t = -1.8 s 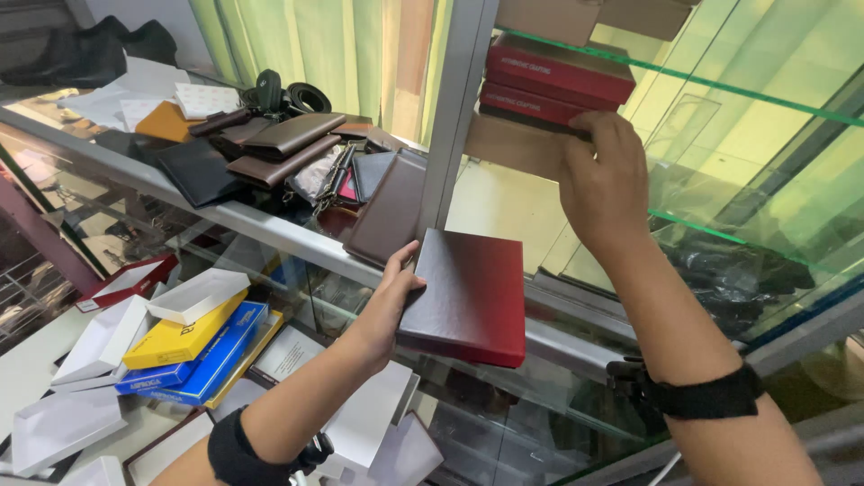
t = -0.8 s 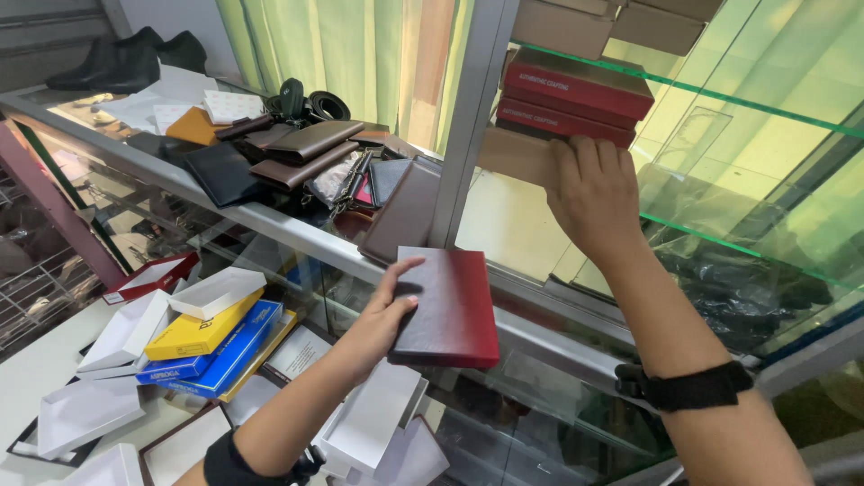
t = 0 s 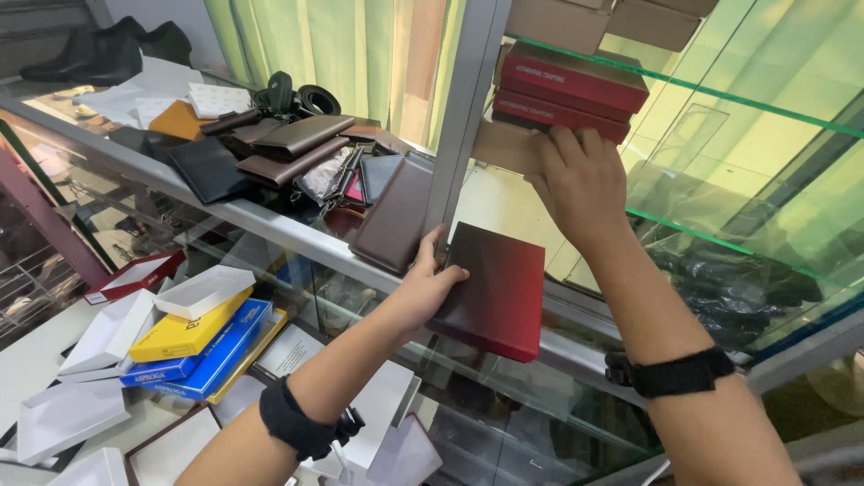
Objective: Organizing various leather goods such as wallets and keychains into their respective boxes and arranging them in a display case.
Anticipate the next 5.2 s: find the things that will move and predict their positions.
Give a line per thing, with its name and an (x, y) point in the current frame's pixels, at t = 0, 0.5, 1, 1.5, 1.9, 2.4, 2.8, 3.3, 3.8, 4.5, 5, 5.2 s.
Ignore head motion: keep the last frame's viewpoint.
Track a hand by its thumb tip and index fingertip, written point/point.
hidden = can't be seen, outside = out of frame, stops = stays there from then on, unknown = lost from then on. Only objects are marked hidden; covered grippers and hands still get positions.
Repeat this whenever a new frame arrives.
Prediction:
red and black gradient box: (491, 290) (520, 243) (512, 198) (507, 189) (509, 190) (494, 184) (497, 186) (505, 181) stops
red and black lettered box: (572, 80) (572, 80) (572, 80) (572, 80) (572, 80) (572, 80) (572, 80) (572, 80) (572, 80) (572, 80) (583, 61) (583, 58)
brown cardboard box: (520, 149) (520, 149) (520, 149) (520, 149) (520, 149) (520, 149) (520, 149) (520, 149) (520, 149) (531, 146) (548, 137) (546, 138)
left hand: (464, 271)/(442, 226) (481, 233)/(473, 228) (467, 256)/(463, 242) (474, 295)/(481, 259) (477, 296)/(483, 259) (475, 295)/(481, 258) (476, 295)/(482, 258) (474, 290)/(477, 255) (470, 295)/(475, 257) (529, 139)/(509, 147) (545, 117)/(487, 148) (545, 117)/(487, 147)
right hand: (529, 181)/(537, 134) (492, 311)/(480, 255) (499, 236)/(487, 200) (496, 211)/(490, 191) (497, 209)/(492, 191) (496, 208)/(493, 184) (507, 219)/(501, 196) (491, 233)/(485, 216) (497, 311)/(497, 299) (564, 147)/(562, 109) (568, 119)/(561, 70) (575, 125)/(555, 67)

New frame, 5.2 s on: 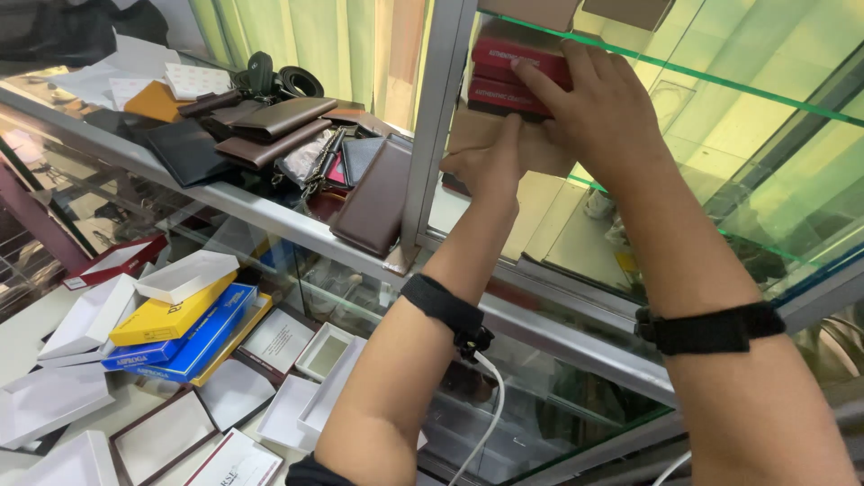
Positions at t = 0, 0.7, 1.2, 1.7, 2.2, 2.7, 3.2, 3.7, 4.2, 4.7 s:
red and black lettered box: (537, 58) (538, 63) (560, 66) (570, 71) (549, 67) (555, 65) (547, 75) (549, 98) (407, 185) (481, 238)
red and black lettered box: (520, 99) (524, 101) (534, 101) (529, 102) (524, 103) (523, 104) (526, 97) (530, 90) (534, 83) (543, 78)
left hand: (518, 117)/(462, 146) (519, 126)/(461, 139) (512, 154)/(469, 123) (510, 142)/(478, 133) (491, 126)/(456, 145) (502, 167)/(447, 145) (509, 165)/(475, 116) (419, 83)/(458, 87) (329, 191)/(335, 149) (447, 251)/(438, 229)
right hand: (547, 127)/(523, 65) (537, 129)/(526, 60) (508, 150)/(487, 104) (509, 128)/(508, 108) (511, 119)/(492, 88) (521, 122)/(519, 49) (521, 111)/(515, 65) (503, 162)/(496, 97) (540, 127)/(552, 87) (562, 119)/(560, 68)

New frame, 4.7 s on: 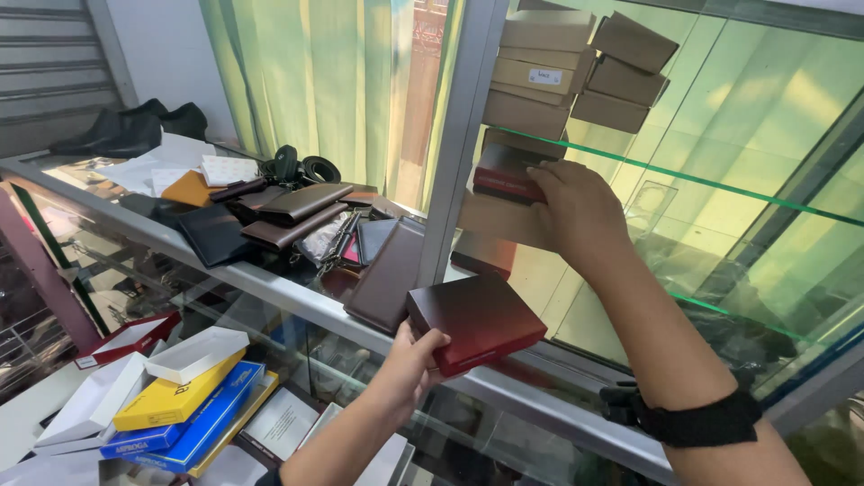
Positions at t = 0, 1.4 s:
red and black lettered box: (475, 321) (489, 260)
left hand: (442, 334)/(433, 311) (511, 258)/(463, 264)
right hand: (540, 209)/(534, 168) (562, 213)/(544, 169)

